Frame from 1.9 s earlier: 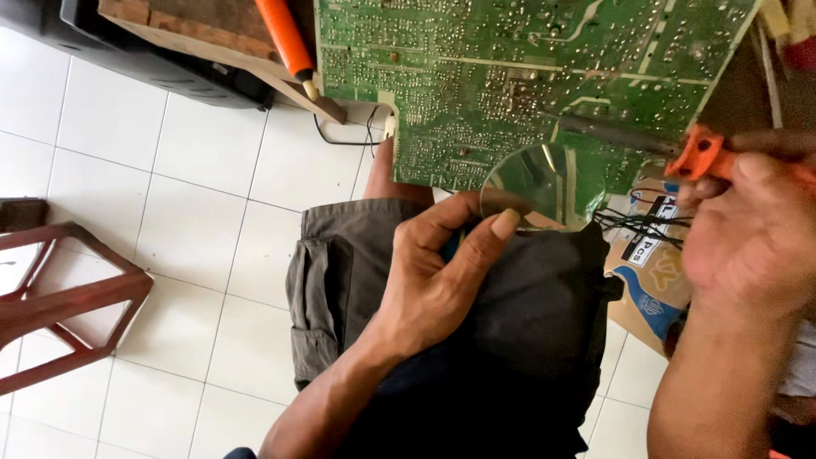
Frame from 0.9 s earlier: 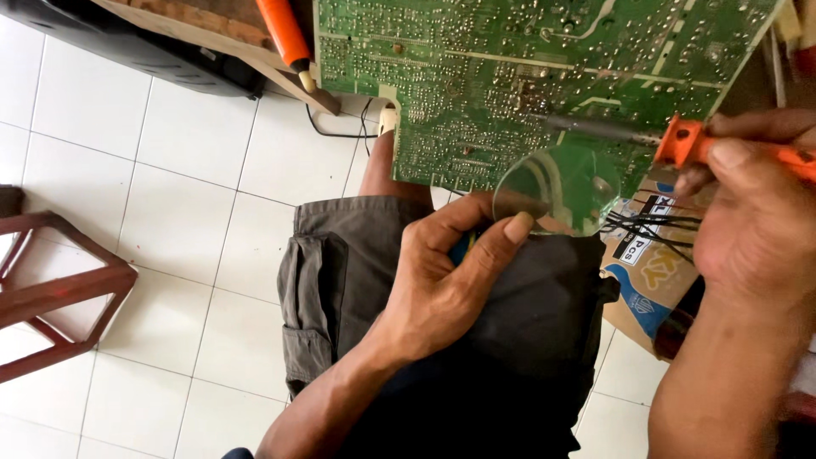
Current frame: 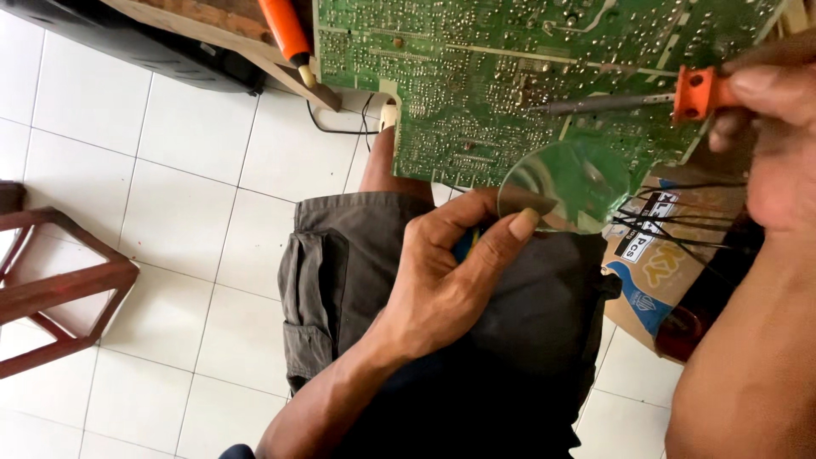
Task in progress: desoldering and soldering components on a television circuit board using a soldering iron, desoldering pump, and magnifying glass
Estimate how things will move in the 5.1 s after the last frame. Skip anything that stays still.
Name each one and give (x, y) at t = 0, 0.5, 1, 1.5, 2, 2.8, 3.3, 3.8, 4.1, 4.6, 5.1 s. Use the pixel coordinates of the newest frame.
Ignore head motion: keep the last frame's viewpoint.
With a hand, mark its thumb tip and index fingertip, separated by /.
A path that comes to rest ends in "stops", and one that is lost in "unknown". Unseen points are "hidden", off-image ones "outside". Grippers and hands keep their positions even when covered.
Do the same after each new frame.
orange-handled soldering iron: (691, 96) (693, 89) (696, 96) (696, 106) (696, 95) (696, 153) (577, 252) (562, 255) (560, 256) (538, 260) (517, 264)
left hand: (526, 219)/(543, 204) (524, 220)/(542, 208) (521, 220)/(534, 206) (519, 217)/(536, 205) (520, 219)/(536, 207) (521, 221)/(538, 211) (516, 228)/(523, 238) (517, 230)/(532, 222) stops
right hand: (749, 71)/(745, 79) (749, 59)/(754, 60) (767, 85)/(768, 85) (749, 95)/(753, 88) (751, 76)/(749, 69) (689, 218)/(696, 191) (565, 272)/(597, 265) (556, 259)/(574, 251) (551, 258)/(568, 253) (540, 260)/(554, 260) (518, 248)/(528, 249)

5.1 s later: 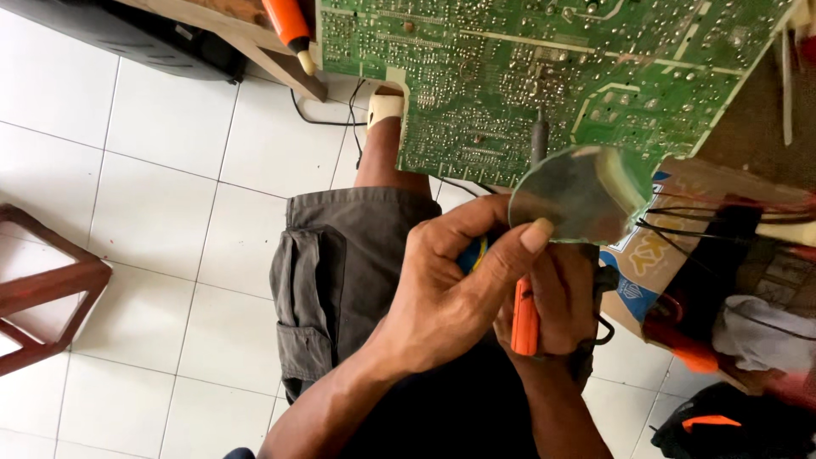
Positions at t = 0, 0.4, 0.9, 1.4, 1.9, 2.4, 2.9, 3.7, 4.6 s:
orange-handled soldering iron: (530, 261) (530, 262) (542, 260) (549, 261) (563, 258) (561, 257) (563, 256) (572, 252) (613, 242)
right hand: (531, 245)/(542, 246) (532, 247)/(539, 252) (537, 249)/(540, 255) (550, 259)/(546, 268) (553, 253)/(553, 256) (556, 252)/(554, 262) (562, 252)/(557, 270) (560, 249)/(564, 265) (597, 270)/(628, 245)

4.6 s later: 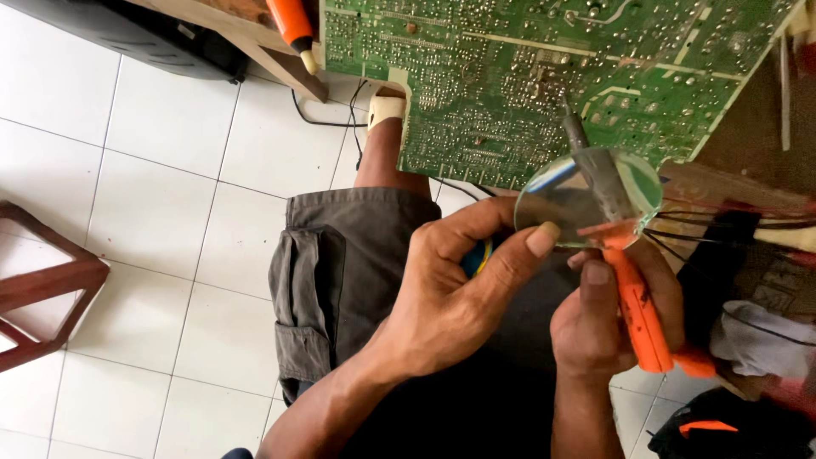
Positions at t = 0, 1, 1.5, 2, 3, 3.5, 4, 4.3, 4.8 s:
left hand: (549, 235)/(567, 220) (547, 232)/(566, 224) (548, 232)/(568, 218) (549, 233)/(565, 224) (545, 237)/(562, 225) (545, 235)/(561, 223) (543, 231)/(558, 229) (541, 230)/(548, 237) (543, 222)/(556, 207)
right hand: (599, 273)/(630, 248) (604, 262)/(629, 239) (603, 263)/(631, 239) (591, 260)/(609, 241) (605, 274)/(636, 245) (599, 267)/(631, 240) (596, 263)/(623, 243) (595, 265)/(624, 242) (610, 271)/(645, 245)

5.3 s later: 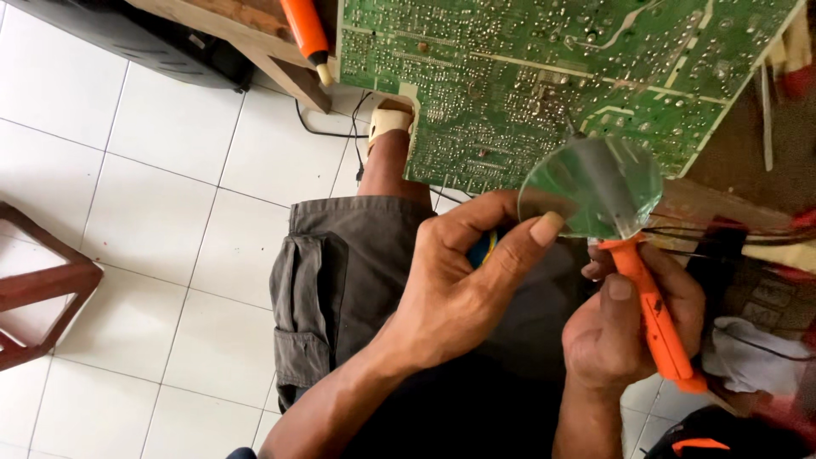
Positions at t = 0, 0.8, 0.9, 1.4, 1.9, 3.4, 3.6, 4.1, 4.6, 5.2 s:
orange-handled soldering iron: (622, 247) (613, 240) (616, 240) (618, 240) (609, 234) (596, 234) (594, 234) (598, 239) (598, 235) (590, 233)
right hand: (621, 280)/(651, 251) (609, 264)/(631, 245) (607, 268)/(636, 238) (611, 266)/(637, 244) (600, 265)/(629, 241) (580, 259)/(603, 251) (576, 261)/(605, 249) (588, 266)/(609, 253) (580, 257)/(600, 256) (574, 252)/(588, 257)

